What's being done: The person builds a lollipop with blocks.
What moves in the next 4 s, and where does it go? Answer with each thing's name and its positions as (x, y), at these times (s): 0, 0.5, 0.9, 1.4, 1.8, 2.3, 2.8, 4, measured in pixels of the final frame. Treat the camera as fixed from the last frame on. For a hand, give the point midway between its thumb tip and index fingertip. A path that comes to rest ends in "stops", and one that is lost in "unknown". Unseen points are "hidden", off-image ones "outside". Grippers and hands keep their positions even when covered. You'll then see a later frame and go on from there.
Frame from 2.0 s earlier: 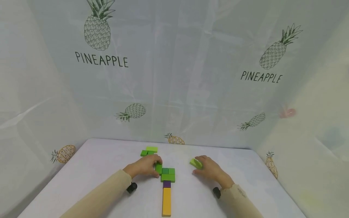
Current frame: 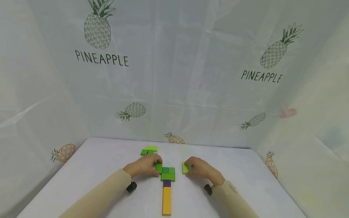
light green rectangular block: (185, 168) (179, 168) stops
left hand: (160, 173) (160, 173) (160, 173) (160, 173) (160, 173) (161, 172) (153, 160) (144, 159)
right hand: (187, 172) (180, 171) stops

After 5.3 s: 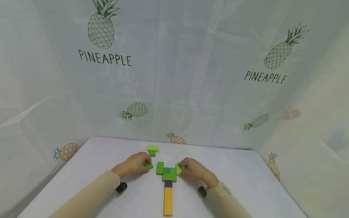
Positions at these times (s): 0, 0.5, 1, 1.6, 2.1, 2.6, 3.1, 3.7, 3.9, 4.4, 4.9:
small green square block: (149, 165) (149, 166) (148, 167) (149, 167) (150, 166) (152, 163) (167, 162) (173, 163) stops
left hand: (149, 170) (149, 170) (149, 171) (151, 172) (150, 170) (153, 167) (168, 166) (175, 166) (175, 167) (176, 168) (175, 163)

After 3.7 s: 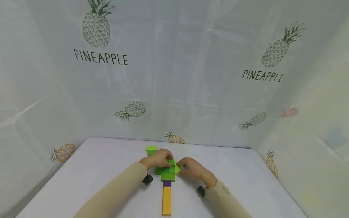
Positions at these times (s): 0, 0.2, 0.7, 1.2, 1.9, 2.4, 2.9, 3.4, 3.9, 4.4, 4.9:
small green square block: (151, 152) (151, 152) (151, 152) (151, 152) (151, 152) (150, 152) (151, 155) (152, 156) (160, 158) (165, 163) (165, 164)
left hand: (173, 166) (173, 167) (174, 167) (173, 162) (156, 156) (152, 156) (152, 158) (152, 158) (161, 160) (167, 166) (167, 168)

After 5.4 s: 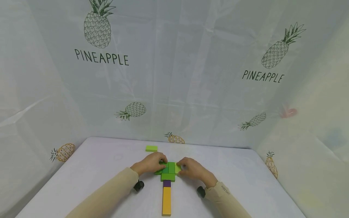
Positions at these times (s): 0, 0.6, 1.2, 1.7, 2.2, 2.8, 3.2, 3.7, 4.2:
light green rectangular block: (152, 148) (152, 148) (152, 148) (152, 148) (156, 151) (165, 156) (166, 156) (169, 159) (169, 159)

